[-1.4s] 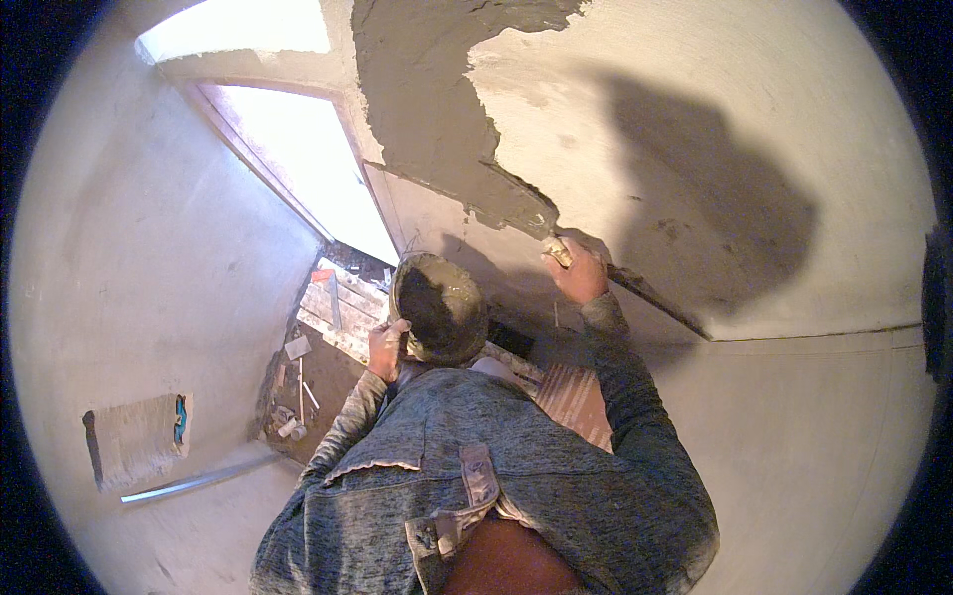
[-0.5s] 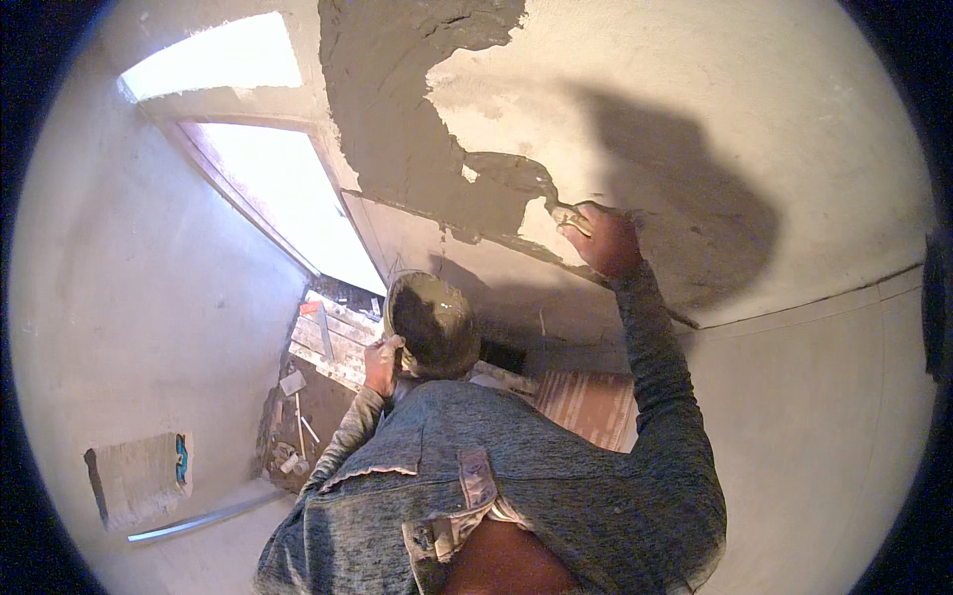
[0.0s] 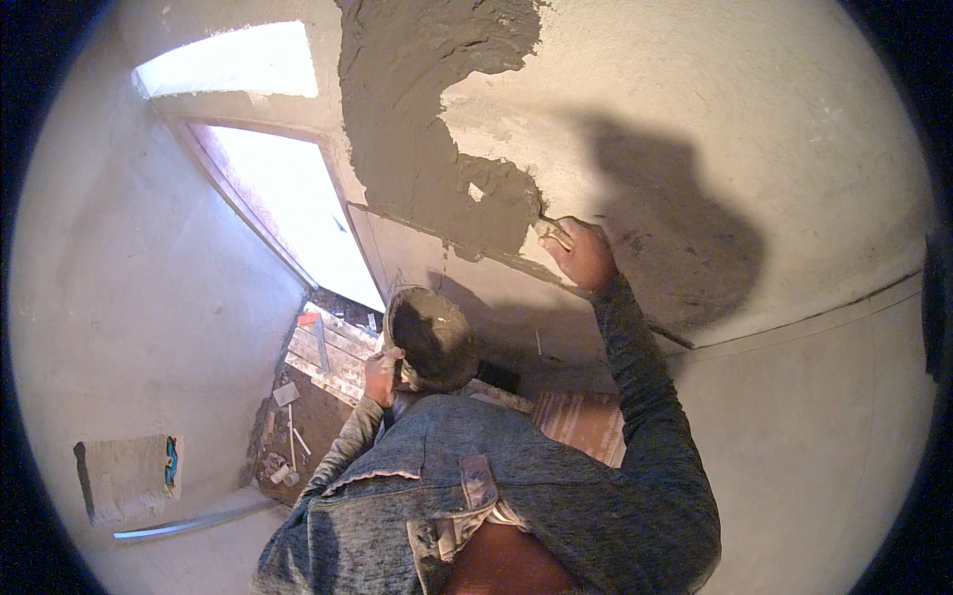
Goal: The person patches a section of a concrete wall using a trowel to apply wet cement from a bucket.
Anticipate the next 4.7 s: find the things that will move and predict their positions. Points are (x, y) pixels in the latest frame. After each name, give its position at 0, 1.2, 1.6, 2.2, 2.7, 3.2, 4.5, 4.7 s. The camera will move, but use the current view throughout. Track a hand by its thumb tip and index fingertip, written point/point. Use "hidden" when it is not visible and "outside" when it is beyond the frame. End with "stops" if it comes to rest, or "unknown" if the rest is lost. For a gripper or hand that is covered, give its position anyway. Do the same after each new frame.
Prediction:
metal trowel with wooden handle: (514, 190) (524, 209) (505, 276) (451, 336) (438, 369) (444, 375) (554, 189) (565, 169)
small cement bucket: (432, 339) (427, 342) (429, 343) (433, 349) (427, 347) (432, 346) (462, 292) (458, 290)
left hand: (401, 352)/(402, 358) (398, 355)/(399, 361) (401, 356)/(401, 364) (407, 367)/(407, 369) (400, 369)/(401, 369) (400, 365)/(402, 366) (413, 294)/(414, 295) (412, 292)/(412, 295)
right hand: (548, 243)/(560, 233) (558, 264)/(572, 252) (541, 330)/(549, 311) (489, 324)/(483, 311) (471, 375)/(459, 359) (483, 398)/(477, 380) (586, 271)/(599, 269) (605, 235)/(614, 241)

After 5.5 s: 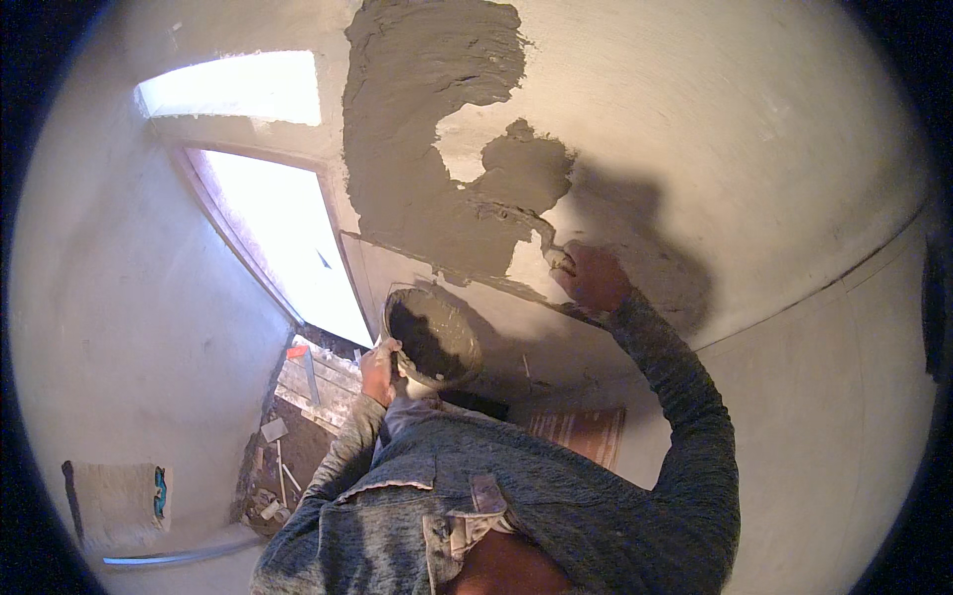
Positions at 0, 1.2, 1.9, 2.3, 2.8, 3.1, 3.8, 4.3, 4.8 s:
metal trowel with wooden handle: (521, 219) (577, 112) (597, 84) (497, 183) (558, 45) (614, 96) (650, 161) (529, 278) (529, 289)
small cement bucket: (432, 336) (411, 365) (390, 355) (389, 347) (377, 345) (375, 340) (388, 344) (400, 358) (408, 367)
left hand: (395, 344)/(397, 351) (378, 370)/(380, 376) (360, 356)/(365, 359) (359, 347)/(361, 349) (350, 346)/(349, 347) (346, 338)/(347, 339) (360, 342)/(357, 344) (368, 361)/(369, 364) (376, 374)/(379, 377)
right hand: (556, 272)/(571, 263) (601, 197)/(611, 185) (620, 178)/(629, 155) (523, 241)/(533, 209) (582, 125)/(601, 108) (619, 181)/(633, 163) (638, 242)/(654, 228) (554, 324)/(564, 304) (556, 327)/(564, 310)

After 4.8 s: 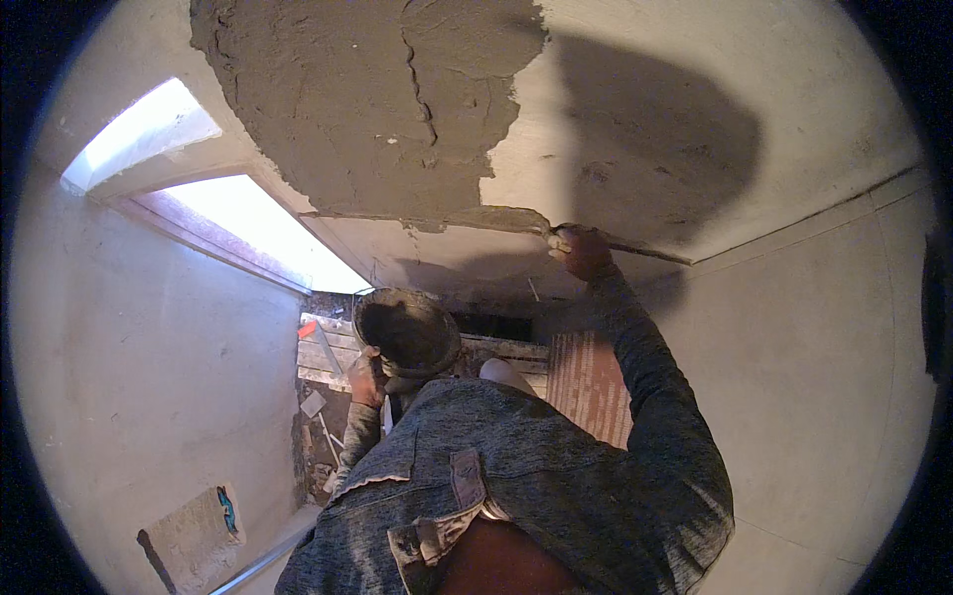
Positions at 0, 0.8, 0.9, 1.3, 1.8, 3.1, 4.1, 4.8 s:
metal trowel with wooden handle: (517, 220) (539, 212) (553, 214) (525, 264) (452, 312) (452, 335) (536, 172) (558, 171)
small cement bucket: (405, 333) (409, 334) (413, 332) (415, 325) (425, 332) (434, 317) (461, 280) (463, 285)
left hand: (375, 350)/(378, 351) (379, 350)/(384, 353) (380, 348)/(386, 352) (382, 331)/(385, 337) (391, 341)/(391, 342) (396, 324)/(395, 323) (418, 290)/(414, 292) (420, 295)/(418, 300)
right hand: (554, 259)/(561, 237) (585, 251)/(593, 235) (596, 254)/(603, 239) (570, 306)/(573, 281) (506, 292)/(497, 279) (505, 357)/(499, 349) (602, 226)/(601, 226) (619, 242)/(625, 214)

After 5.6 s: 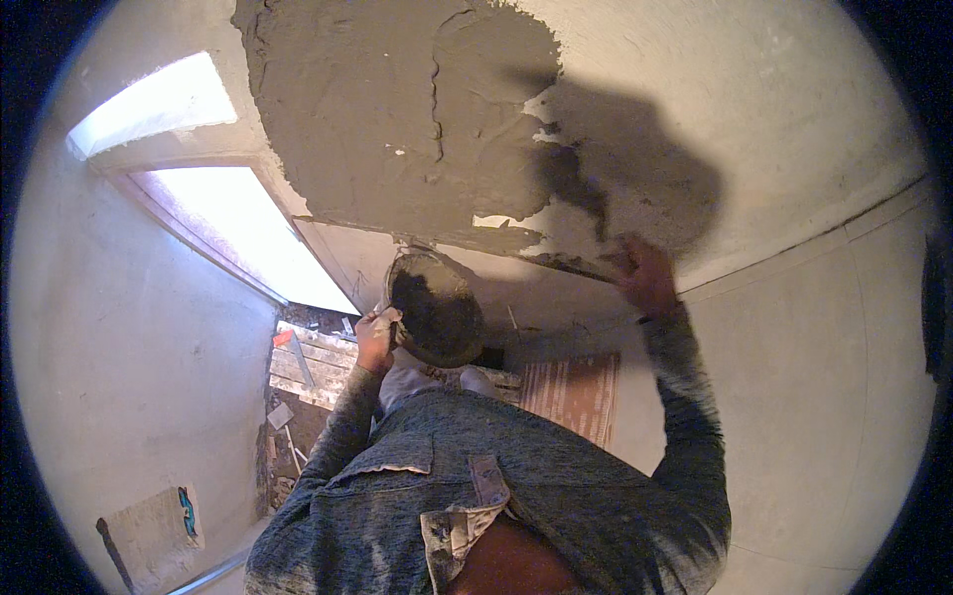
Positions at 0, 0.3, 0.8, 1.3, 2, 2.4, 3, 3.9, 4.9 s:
metal trowel with wooden handle: (576, 186) (528, 211) (596, 138) (641, 122) (513, 196) (575, 113) (549, 70) (654, 75) (538, 200)
small cement bucket: (435, 306) (425, 320) stops
left hand: (397, 313)/(396, 315) (389, 324)/(389, 324) (388, 328)/(386, 330) stops
right hand: (613, 265)/(619, 240) (567, 267)/(580, 246) (633, 205)/(652, 186) (664, 214)/(670, 192) (543, 248)/(557, 224) (596, 196)/(619, 176) (576, 147)/(593, 131) (652, 171)/(666, 159) (567, 259)/(580, 234)

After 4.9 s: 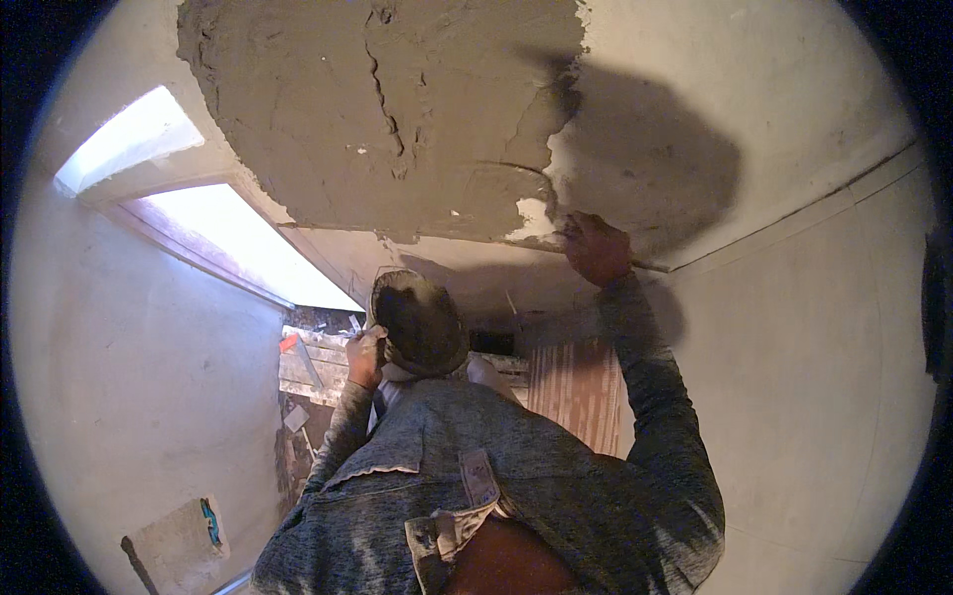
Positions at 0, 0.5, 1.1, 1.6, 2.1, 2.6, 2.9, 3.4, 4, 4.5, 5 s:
metal trowel with wooden handle: (523, 184) (524, 230) (571, 245) (516, 236) (545, 239) (546, 243) (541, 240) (468, 323) (440, 344) (427, 363) (448, 335)
left hand: (382, 330)/(381, 335) (383, 330)/(381, 335) (381, 328)/(380, 333) (379, 331)/(377, 331) (375, 332)/(374, 337) (380, 334)/(380, 332) (383, 334)/(385, 337) (392, 336)/(390, 340) (395, 347)/(387, 353) (390, 335)/(383, 339) (388, 313)/(383, 318)
right hand: (558, 243)/(570, 216) (558, 272)/(560, 252) (616, 284)/(616, 271) (546, 272)/(553, 249) (587, 273)/(592, 251) (581, 285)/(590, 268) (580, 280)/(588, 259) (518, 325)/(513, 301) (473, 349)/(467, 339) (472, 379)/(460, 373) (489, 367)/(480, 353)

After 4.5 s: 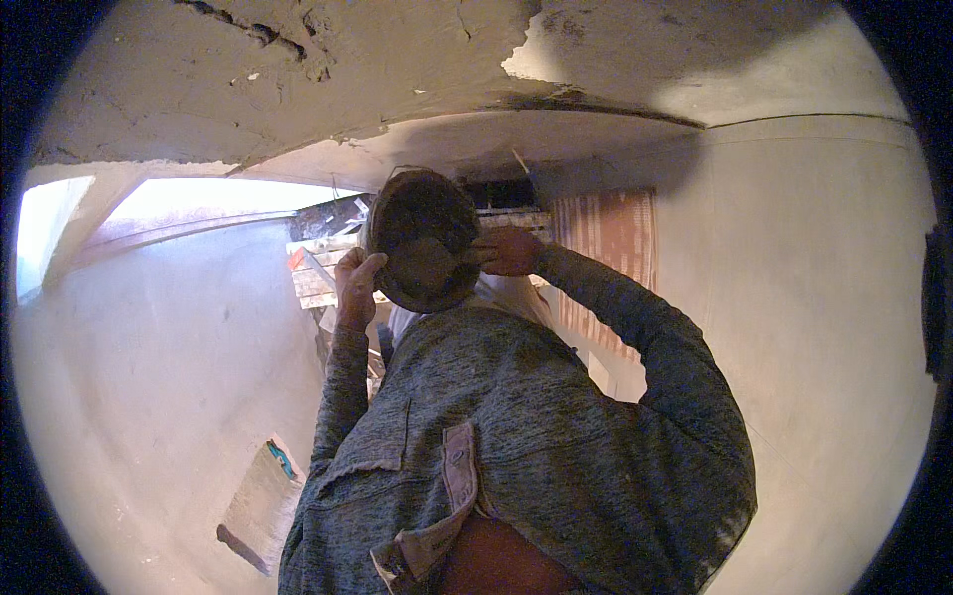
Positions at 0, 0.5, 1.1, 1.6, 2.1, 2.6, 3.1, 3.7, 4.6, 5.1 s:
metal trowel with wooden handle: (435, 262) (450, 232) (500, 195) (560, 122) (580, 64) (634, 56) (596, 27) (541, 102) (557, 98) (554, 103)
small cement bucket: (423, 238) (416, 220) (436, 210) (475, 189) (491, 186) (488, 181) (481, 186) (473, 211) (477, 239) (484, 238)
left hand: (381, 256)/(374, 263) (371, 234)/(367, 241) (392, 217)/(391, 222) (431, 205)/(428, 205) (452, 205)/(454, 201) (443, 197)/(447, 203) (440, 205)/(444, 211) (435, 232)/(438, 239) (447, 262)/(452, 268) (450, 262)/(457, 268)
right hand: (490, 269)/(474, 265) (504, 260)/(492, 245) (551, 249)/(556, 218) (614, 182)/(618, 158) (649, 118)/(658, 112) (707, 132)/(705, 110) (671, 102)/(671, 81) (591, 154)/(596, 124) (611, 154)/(617, 124) (598, 145)/(604, 121)

